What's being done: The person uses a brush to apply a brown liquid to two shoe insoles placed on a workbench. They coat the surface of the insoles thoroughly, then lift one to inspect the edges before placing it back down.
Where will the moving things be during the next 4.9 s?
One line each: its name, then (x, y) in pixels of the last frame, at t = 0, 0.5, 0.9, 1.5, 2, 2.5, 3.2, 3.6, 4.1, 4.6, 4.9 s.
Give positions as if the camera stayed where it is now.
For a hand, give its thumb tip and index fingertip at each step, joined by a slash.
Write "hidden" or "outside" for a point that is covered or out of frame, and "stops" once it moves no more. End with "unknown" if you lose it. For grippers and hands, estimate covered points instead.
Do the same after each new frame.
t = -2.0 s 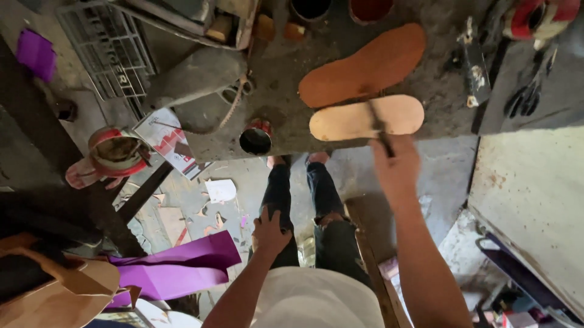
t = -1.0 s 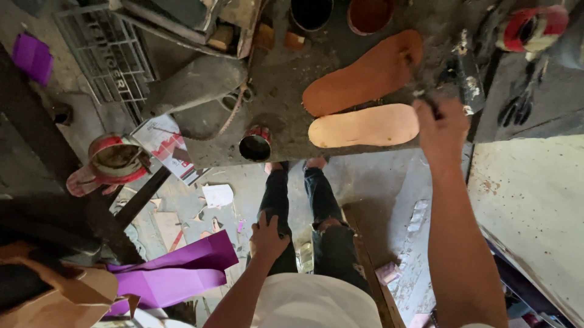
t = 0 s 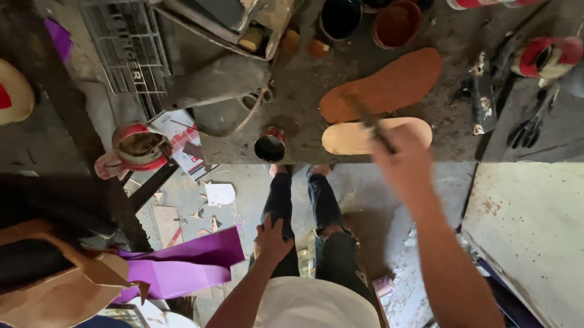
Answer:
dark-handled dye brush: (371, 124) (403, 35) (406, 32) (401, 162) (385, 160) (417, 162) (359, 170) (364, 181) (347, 167) (367, 156) (375, 153)
left hand: (291, 240)/(280, 221) (288, 242)/(280, 222) (288, 242)/(279, 222) (302, 220)/(303, 201) (329, 177)/(337, 151) (329, 178)/(336, 152) (327, 175)/(335, 150) (322, 172)/(327, 152) (321, 172)/(327, 153) (322, 175)/(327, 158) (323, 175)/(327, 160)
right hand: (372, 138)/(379, 138) (408, 42)/(425, 35) (413, 40)/(419, 21) (405, 180)/(410, 176) (381, 175)/(388, 177) (405, 176)/(410, 179) (362, 182)/(366, 181) (361, 195)/(368, 191) (349, 178)/(351, 179) (358, 172)/(363, 173) (368, 171)/(369, 171)

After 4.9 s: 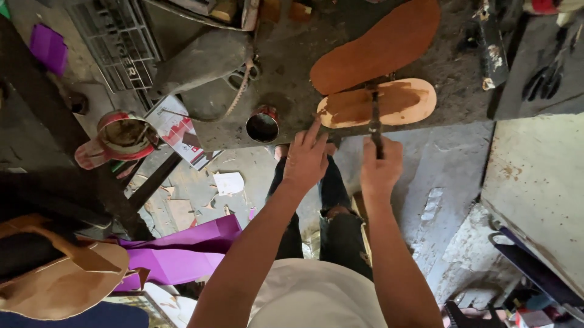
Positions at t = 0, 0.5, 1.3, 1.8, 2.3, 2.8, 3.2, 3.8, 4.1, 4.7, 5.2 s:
dark-handled dye brush: (375, 123) (346, 138) (343, 155) (348, 159) (349, 168) (368, 161) (358, 160) (362, 164) (412, 154) (417, 143) (425, 132)
left hand: (323, 152)/(326, 136) (326, 161)/(329, 145) (311, 183)/(312, 171) (307, 184)/(308, 173) (307, 187)/(308, 176) (307, 194)/(309, 184) (311, 192)/(312, 182) (313, 169)/(313, 153) (316, 157)/(318, 130) (317, 155)/(326, 128) (317, 154)/(327, 128)
right hand: (369, 143)/(371, 143) (346, 153)/(354, 148) (350, 166)/(355, 164) (349, 175)/(355, 172) (348, 179)/(353, 179) (364, 176)/(368, 177) (355, 173)/(359, 173) (362, 176)/(369, 176) (399, 170)/(406, 172) (413, 161)/(421, 165) (418, 145)/(426, 149)

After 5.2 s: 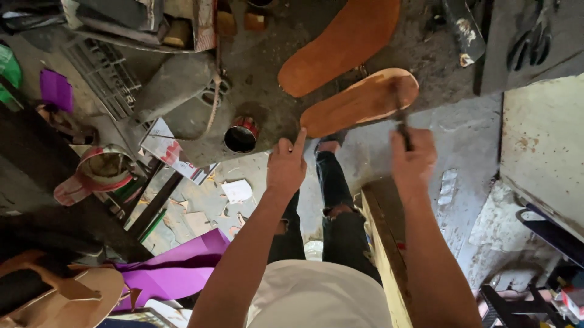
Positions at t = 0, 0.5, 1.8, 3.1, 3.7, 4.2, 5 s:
dark-handled dye brush: (401, 117) (399, 104) (358, 126) (435, 111) (435, 119) (422, 132) (408, 142)
right hand: (396, 131)/(405, 134) (389, 127)/(395, 127) (362, 141)/(373, 142) (424, 126)/(434, 128) (426, 136)/(438, 136) (412, 150)/(420, 150) (397, 161)/(404, 162)

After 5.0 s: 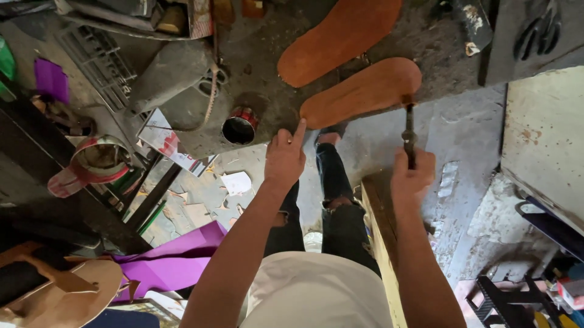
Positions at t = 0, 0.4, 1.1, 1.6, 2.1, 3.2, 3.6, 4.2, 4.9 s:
dark-handled dye brush: (409, 135) (397, 133) (402, 102) (399, 121) (394, 163) (396, 176) (403, 167) (404, 154) (306, 185)
tan leather insole, dyed brown: (361, 93) (361, 93) (361, 93) (361, 93) (365, 91) (285, 87) (267, 83) (237, 84) (259, 50)
left hand: (300, 147)/(304, 120) (300, 148)/(304, 121) (301, 146)/(302, 119) (301, 147)/(299, 121) (340, 119)/(349, 94) (256, 131)/(293, 112) (234, 129)/(275, 127) (210, 143)/(242, 103) (225, 99)/(245, 51)
right hand: (397, 155)/(404, 155) (381, 154)/(392, 153) (387, 122)/(396, 125) (385, 140)/(394, 140) (389, 180)/(401, 182) (396, 191)/(399, 188) (403, 186)/(405, 183) (404, 179)/(406, 177) (317, 212)/(319, 196)

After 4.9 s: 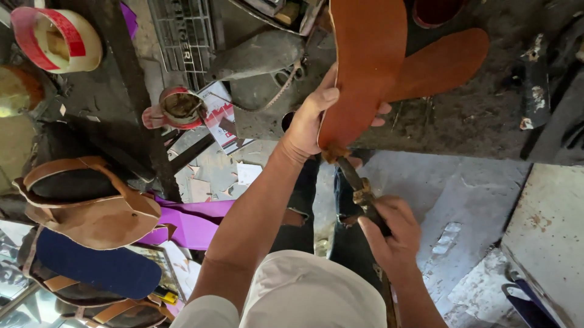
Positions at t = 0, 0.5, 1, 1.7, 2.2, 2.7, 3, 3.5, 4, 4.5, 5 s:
dark-handled dye brush: (360, 191) (367, 196) (382, 199) (402, 231) (407, 234) (405, 241) (407, 244) (411, 222) (374, 197) (360, 136) (331, 72)
tan leather insole, dyed brown: (363, 64) (360, 59) (358, 72) (449, 139) (438, 133) stops
brown leather insole: (424, 70) (424, 70) (424, 70) (424, 70) (430, 71) (448, 85) (427, 78) (416, 78) stops
left hand: (338, 93)/(361, 61) (334, 90)/(358, 59) (339, 113)/(360, 80) (434, 137)/(425, 136) (398, 102)/(407, 75) (433, 111)/(439, 75) (412, 69)/(406, 54) (325, 150)/(319, 158) (301, 212)/(302, 228) (303, 219)/(300, 227) (297, 223)/(293, 227)
right hand: (363, 218)/(368, 205) (371, 223)/(376, 212) (382, 222)/(386, 214) (401, 244)/(400, 242) (406, 246)/(408, 244) (404, 251)/(404, 252) (406, 253)/(407, 253) (409, 238)/(411, 236) (381, 217)/(377, 220) (361, 152)/(357, 167) (307, 73)/(314, 81)

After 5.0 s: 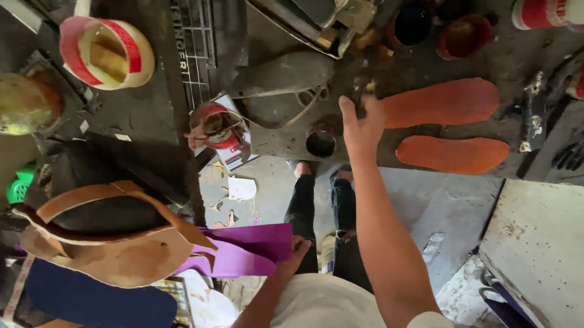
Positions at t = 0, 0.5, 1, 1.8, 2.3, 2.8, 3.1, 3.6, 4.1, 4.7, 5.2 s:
dark-handled dye brush: (367, 96) (362, 114) (331, 167) (115, 131) (115, 131) (115, 131) (115, 131) (115, 131) (115, 131) hidden hidden
left hand: (309, 241)/(305, 245) (314, 249)/(311, 249) (311, 242)/(305, 257) (329, 256)/(326, 253) (346, 235)/(338, 242) (389, 199)/(386, 202) (354, 274)/(351, 270) (320, 286)/(318, 288) outside outside outside
right hand: (348, 97)/(351, 104) (354, 129)/(367, 145) (338, 196)/(334, 185) (154, 178)/(142, 163) (430, 189)/(455, 162) (442, 179)/(473, 150) (388, 224)/(403, 202) (348, 263)/(349, 239) (298, 281)/(299, 260) (315, 266)/(316, 248) outside

